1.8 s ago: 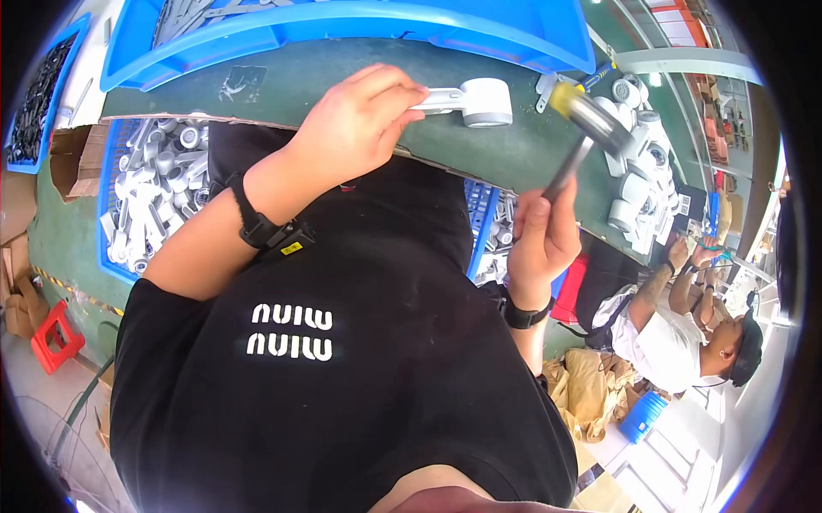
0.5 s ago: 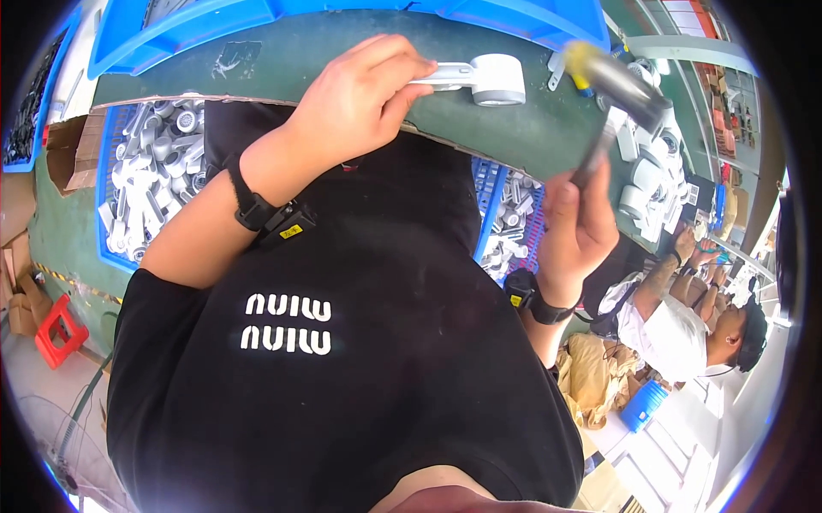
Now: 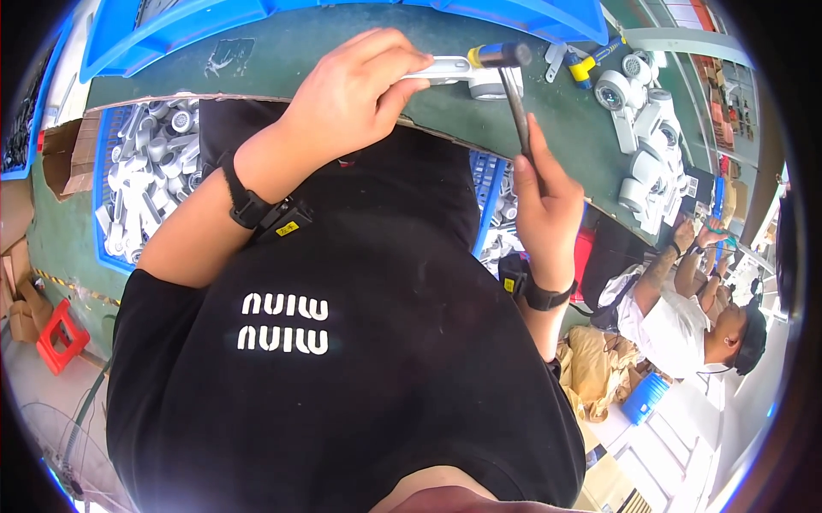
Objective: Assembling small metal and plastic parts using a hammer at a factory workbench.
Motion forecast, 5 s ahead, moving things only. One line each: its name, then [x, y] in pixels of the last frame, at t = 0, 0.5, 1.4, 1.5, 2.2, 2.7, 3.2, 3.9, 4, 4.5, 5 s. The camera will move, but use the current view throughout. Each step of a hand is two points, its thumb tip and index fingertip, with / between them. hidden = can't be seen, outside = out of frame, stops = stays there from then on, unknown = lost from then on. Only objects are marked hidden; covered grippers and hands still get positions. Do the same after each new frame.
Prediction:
soft-faced mallet with steel shaft: [512, 97] [590, 140] [536, 121] [569, 138] [440, 98] [508, 135] [613, 134] [619, 112] [620, 107] [575, 87] [541, 97]
white handheld fan body: [465, 72] [466, 72] [458, 74] [464, 75] [463, 74] [447, 71] [437, 77] hidden hidden hidden hidden
white handheld fan body: [619, 109] [619, 109] [619, 109] [619, 109] [619, 109] [619, 109] [613, 108] [606, 106] [606, 111] [538, 129] [487, 93]
left hand: [420, 83]/[422, 68] [426, 81]/[427, 44] [424, 88]/[418, 17] [428, 89]/[426, 16] [414, 87]/[414, 13] [414, 85]/[409, 10] [376, 84]/[381, 66] [122, 186]/[117, 176] [127, 175]/[125, 174] [180, 136]/[185, 130] [385, 144]/[429, 87]
right hand: [525, 162]/[537, 119] [531, 184]/[552, 147] [525, 164]/[539, 129] [520, 174]/[537, 140] [475, 151]/[475, 108] [486, 166]/[501, 124] [584, 163]/[600, 150] [614, 123]/[634, 115] [612, 126]/[631, 116] [554, 135]/[559, 111] [524, 140]/[540, 121]

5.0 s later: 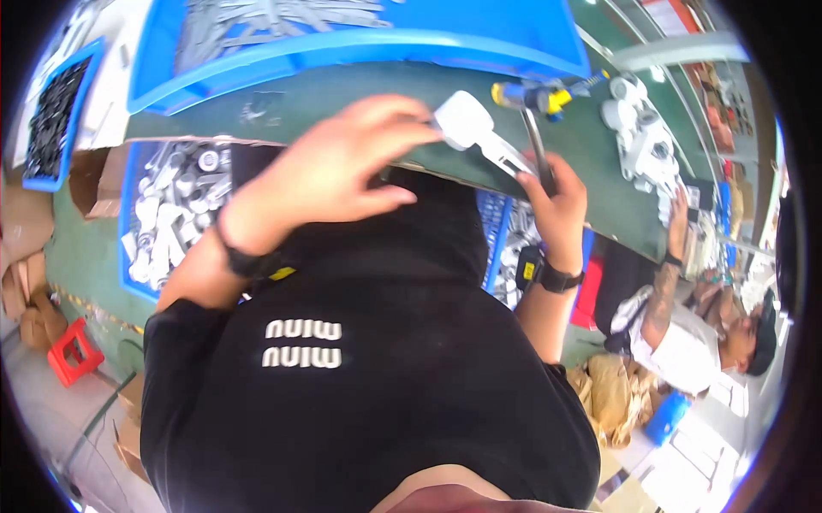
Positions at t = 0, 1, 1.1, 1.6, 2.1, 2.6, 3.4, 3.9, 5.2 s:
soft-faced mallet with steel shaft: [533, 133] [548, 122] [551, 124] [549, 122] [550, 123] [557, 120] [500, 78] [472, 80] [555, 155]
white handheld fan body: [483, 136] [405, 121] [405, 121] [405, 121] [405, 121] [405, 121] [412, 125] [422, 124] [410, 113]
flat gray cover strip: hidden hidden hidden hidden hidden [310, 12] [438, 125] [442, 122] [456, 120]
left hand: [398, 187]/[431, 137] outside/[253, 3] [277, 7]/[256, 12] [227, 3]/[219, 4] [239, 6]/[234, 2] [307, 28]/[304, 11] [423, 133]/[421, 106] [422, 136]/[415, 119] [431, 123]/[437, 114]
right hand: [521, 174]/[534, 156] [526, 159]/[522, 140] [525, 163]/[521, 145] [517, 161]/[515, 165] [524, 161]/[520, 166] [516, 155]/[509, 147] [469, 117]/[468, 121] [463, 119]/[469, 123] [532, 206]/[550, 170]

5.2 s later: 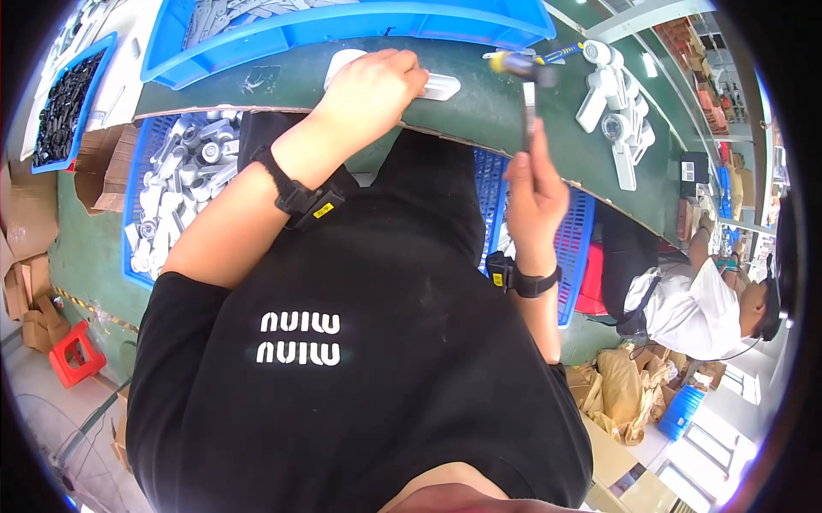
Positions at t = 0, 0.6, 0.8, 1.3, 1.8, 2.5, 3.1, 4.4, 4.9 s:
soft-faced mallet with steel shaft: [529, 105] [531, 112] [486, 114] [493, 119] [500, 100] [494, 118] [464, 113] [507, 106] [534, 96]
white handheld fan body: [392, 80] [391, 87] [388, 89] [441, 86] [449, 93] [448, 90] [444, 90] [445, 97] [386, 72]
flat gray cover strip: [434, 83] [434, 87] [433, 86] [418, 77] [423, 78] [422, 80] [403, 78] [405, 82] hidden
left hand: [412, 88]/[416, 79] [417, 95]/[415, 86] [413, 97]/[421, 80] [396, 104]/[422, 90] [400, 95]/[407, 79] [403, 93]/[409, 79] [407, 93]/[403, 62] [402, 95]/[398, 66] [431, 65]/[444, 24]
right hand: [514, 155]/[527, 121] [509, 161]/[521, 127] [501, 162]/[506, 127] [493, 164]/[498, 128] [516, 153]/[521, 123] [510, 158]/[515, 128] [499, 147]/[495, 115] [518, 154]/[525, 120] [515, 140]/[526, 107]

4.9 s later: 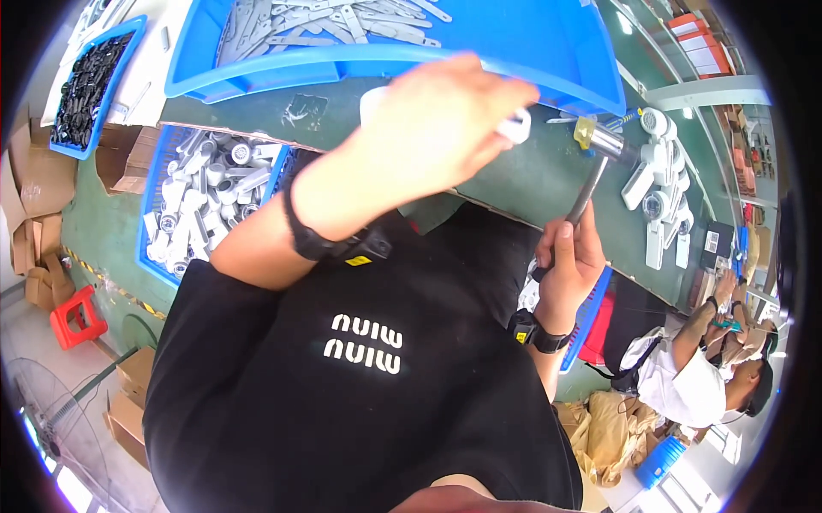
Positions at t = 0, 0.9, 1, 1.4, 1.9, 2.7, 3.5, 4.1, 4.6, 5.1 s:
soft-faced mallet with steel shaft: [592, 180] [580, 191] [580, 191] [588, 197] [601, 158] [554, 126] [520, 121] [534, 124] [574, 184] [614, 238]
white handheld fan body: [443, 118] [424, 121] [424, 121] [424, 121] [445, 119] [438, 152] [455, 153] [445, 134] stops
flat gray cover strip: hidden hidden hidden [424, 24] [512, 167] [478, 155] [485, 158] [497, 155] [503, 156] [505, 158]
left hand: [499, 135]/[524, 94] [327, 20]/[344, 10] [330, 19]/[344, 11] [381, 24]/[392, 15] [478, 143]/[497, 110] [465, 166]/[474, 125] [466, 173]/[462, 156] [488, 164]/[490, 151] [489, 163]/[485, 151] [488, 163]/[483, 154]
right hand: [563, 223]/[581, 187] [553, 227]/[566, 195] [552, 227]/[564, 197] [545, 223]/[554, 195] [547, 181]/[543, 170] [517, 163]/[511, 159] [508, 160]/[508, 156] [513, 161]/[511, 158] [554, 220]/[568, 185] [567, 251]/[583, 224]

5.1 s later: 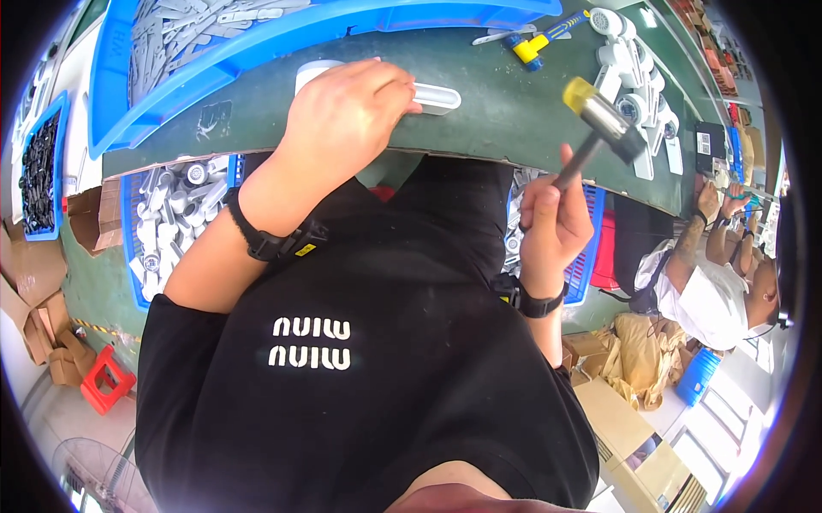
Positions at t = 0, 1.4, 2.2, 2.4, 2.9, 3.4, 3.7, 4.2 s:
soft-faced mallet with steel shaft: [584, 151] [484, 123] [543, 89] [473, 93] [587, 102] [491, 88] [480, 88] [563, 97]
white handheld fan body: [378, 91] [382, 85] [433, 72] [431, 75] [438, 71] stops
flat gray cover strip: [428, 95] [378, 115] [404, 74] stops
left hand: [411, 106]/[400, 97] [384, 139]/[374, 87] [373, 93]/[385, 78] stops
right hand: [532, 177]/[543, 144] [487, 168]/[490, 128] [518, 159]/[525, 113] [505, 156]/[507, 112] [529, 155]/[543, 114] [511, 149]/[516, 109] [498, 153]/[502, 112] [517, 155]/[527, 117]

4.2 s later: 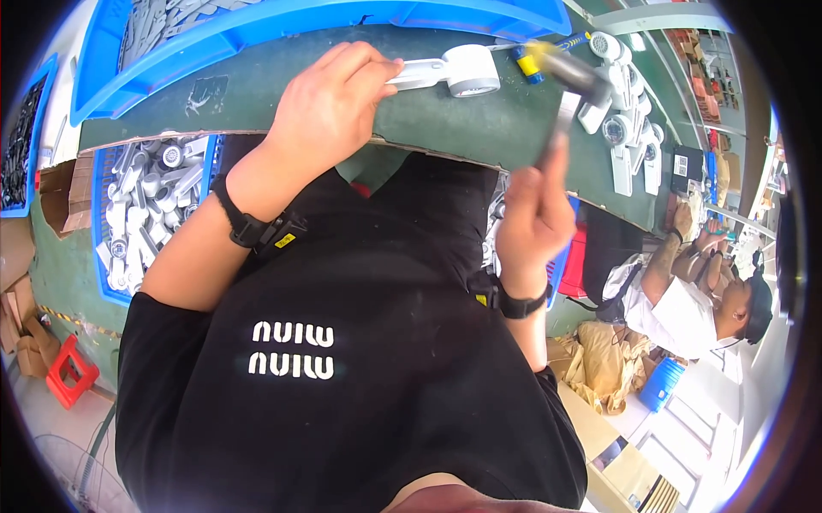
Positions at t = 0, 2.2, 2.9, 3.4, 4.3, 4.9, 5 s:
soft-faced mallet with steel shaft: [564, 113] [593, 101] [640, 175] [508, 77] [487, 73] [502, 101] [504, 92]
white handheld fan body: [441, 72] [207, 217] hidden hidden hidden hidden hidden
white handheld fan body: [596, 108] [596, 108] [600, 135] [434, 86] [373, 99] [404, 108] [398, 109]
flat gray cover strip: hidden hidden hidden hidden outside [442, 103] [440, 101]
left hand: [383, 86]/[396, 68] [162, 183]/[170, 170] [100, 193]/[110, 201] [162, 17]/[163, 9] [179, 9]/[181, 7] [411, 93]/[421, 85] [411, 100]/[420, 85]
right hand: [513, 163]/[528, 127] [575, 120]/[607, 123] [630, 180]/[612, 165] [507, 115]/[491, 122] [474, 116]/[466, 100] [464, 118]/[467, 105] [465, 115]/[465, 107]

